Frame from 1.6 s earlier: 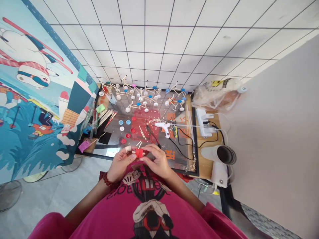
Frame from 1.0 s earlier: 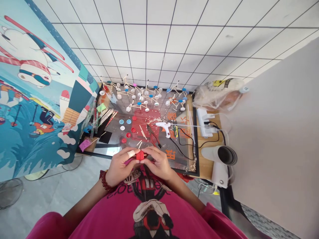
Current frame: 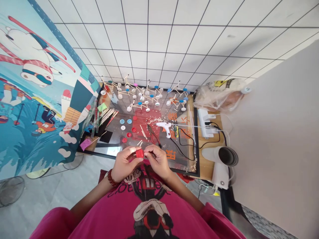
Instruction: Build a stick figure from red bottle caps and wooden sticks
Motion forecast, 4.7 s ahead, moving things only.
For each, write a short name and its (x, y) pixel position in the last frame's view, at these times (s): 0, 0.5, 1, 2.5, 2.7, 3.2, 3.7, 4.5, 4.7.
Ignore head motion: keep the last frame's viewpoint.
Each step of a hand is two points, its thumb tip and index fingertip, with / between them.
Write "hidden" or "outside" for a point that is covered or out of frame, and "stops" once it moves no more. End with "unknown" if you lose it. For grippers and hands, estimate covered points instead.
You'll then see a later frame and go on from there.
red bottle cap with wooden stick through it: (138, 153) (138, 155) (137, 156) (146, 148) (145, 148) (151, 152) (154, 152) (145, 154) (142, 155)
red bottle cap: (142, 153) (142, 155) (141, 156) (149, 148) (148, 149) (154, 153) (157, 153) (149, 154) (145, 155)
left hand: (142, 159)/(142, 149) (143, 159)/(142, 151) (142, 163)/(139, 151) (118, 141)/(136, 141) (119, 141)/(137, 141) (102, 149)/(137, 145) (109, 141)/(128, 146) (125, 138)/(123, 158) (138, 154)/(140, 145)
right hand: (145, 152)/(144, 154) (146, 153)/(144, 156) (143, 160)/(142, 150) (146, 153)/(147, 144) (146, 153)/(147, 144) (150, 157)/(153, 148) (154, 157)/(155, 148) (145, 160)/(147, 149) (142, 161)/(144, 149)

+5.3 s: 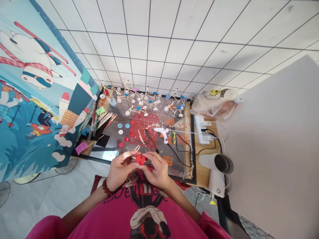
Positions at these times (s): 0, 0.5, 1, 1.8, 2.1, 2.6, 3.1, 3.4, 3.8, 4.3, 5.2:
left hand: (140, 164)/(137, 151) (138, 164)/(136, 152) (135, 163)/(135, 149) (139, 169)/(136, 155) (137, 171)/(134, 158) (134, 165)/(134, 156) (136, 156)/(137, 150) (135, 157)/(135, 148) (136, 156)/(135, 149) (140, 163)/(134, 148) (139, 163)/(135, 145)
right hand: (141, 165)/(142, 155) (139, 166)/(139, 154) (138, 170)/(138, 154) (142, 168)/(141, 157) (143, 168)/(138, 159) (140, 169)/(139, 160) (137, 168)/(139, 154) (139, 166)/(139, 153) (142, 163)/(138, 155) (145, 158)/(144, 155) (145, 158)/(142, 159)

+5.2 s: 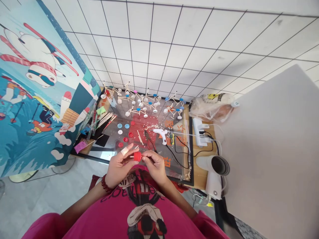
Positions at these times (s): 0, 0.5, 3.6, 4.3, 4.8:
red bottle cap with wooden stick through it: (136, 157) (135, 155) hidden (141, 153) (135, 150)
left hand: (137, 162)/(134, 145) (137, 161)/(134, 144) (116, 145)/(131, 148) (123, 151)/(120, 142) (129, 156)/(124, 137)
right hand: (143, 157)/(141, 158) (142, 154)/(140, 157) (136, 147)/(133, 149) (149, 156)/(145, 150) (135, 156)/(135, 146)

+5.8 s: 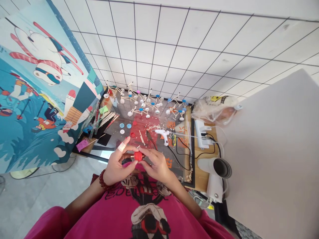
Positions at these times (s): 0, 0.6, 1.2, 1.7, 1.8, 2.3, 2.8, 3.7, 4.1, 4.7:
red bottle cap with wooden stick through it: (137, 156) (138, 156) (135, 156) (134, 154) (134, 154) (133, 155) (136, 157) (131, 156) (131, 155) (111, 148)
red bottle cap: (140, 156) (141, 157) (138, 156) (136, 155) (136, 155) (136, 155) (138, 156) (134, 155) (134, 155) (135, 147)
left hand: (136, 161)/(130, 137) (138, 159)/(128, 136) (139, 156)/(134, 136) (135, 140)/(133, 130) (133, 138)/(132, 131) (133, 140)/(128, 129) (135, 144)/(125, 128) (127, 143)/(130, 138) (125, 141)/(134, 136) (110, 147)/(107, 144)
right hand: (140, 161)/(138, 148) (143, 159)/(139, 152) (138, 161)/(137, 151) (136, 158)/(134, 153) (137, 158)/(133, 154) (132, 161)/(133, 150) (135, 166)/(134, 153) (131, 160)/(132, 151) (131, 160)/(133, 152) (135, 151)/(132, 147)

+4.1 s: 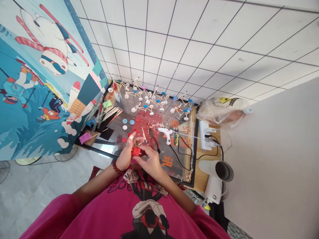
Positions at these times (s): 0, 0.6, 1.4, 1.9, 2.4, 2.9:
red bottle cap with wooden stick through it: (134, 151) (114, 143) (109, 137) (130, 137) (139, 146) (128, 138)
red bottle cap: (138, 152) (137, 143) (132, 134) (142, 141) (147, 145) (146, 143)
left hand: (129, 137)/(138, 133) (113, 141)/(110, 139) (105, 133)/(107, 132) (131, 138)/(126, 127) (140, 156)/(133, 132) (131, 141)/(128, 131)
right hand: (134, 156)/(136, 149) (137, 147)/(135, 144) (131, 135)/(128, 134) (138, 146)/(139, 137) (144, 152)/(144, 140) (145, 147)/(145, 143)

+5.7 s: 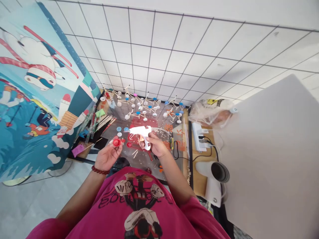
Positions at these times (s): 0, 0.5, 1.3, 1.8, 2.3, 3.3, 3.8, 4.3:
red bottle cap: (117, 142) (115, 141) (115, 141) (114, 140) (115, 141) (117, 142) (114, 145) (111, 150)
white hot glue gun: (143, 132) (132, 140) (131, 142) (130, 140) (131, 142) (130, 144) (131, 141) (150, 128)
left hand: (115, 145)/(116, 137) (112, 143)/(112, 132) (113, 143)/(112, 133) (113, 143)/(112, 132) (114, 143)/(113, 138) (115, 143)/(117, 143) (113, 145)/(114, 145) (109, 151)/(112, 150)
right hand: (146, 139)/(145, 136) (138, 148)/(136, 144) (137, 149)/(134, 143) (136, 148)/(134, 139) (137, 149)/(134, 141) (135, 151)/(133, 143) (135, 148)/(135, 141) (150, 134)/(151, 131)

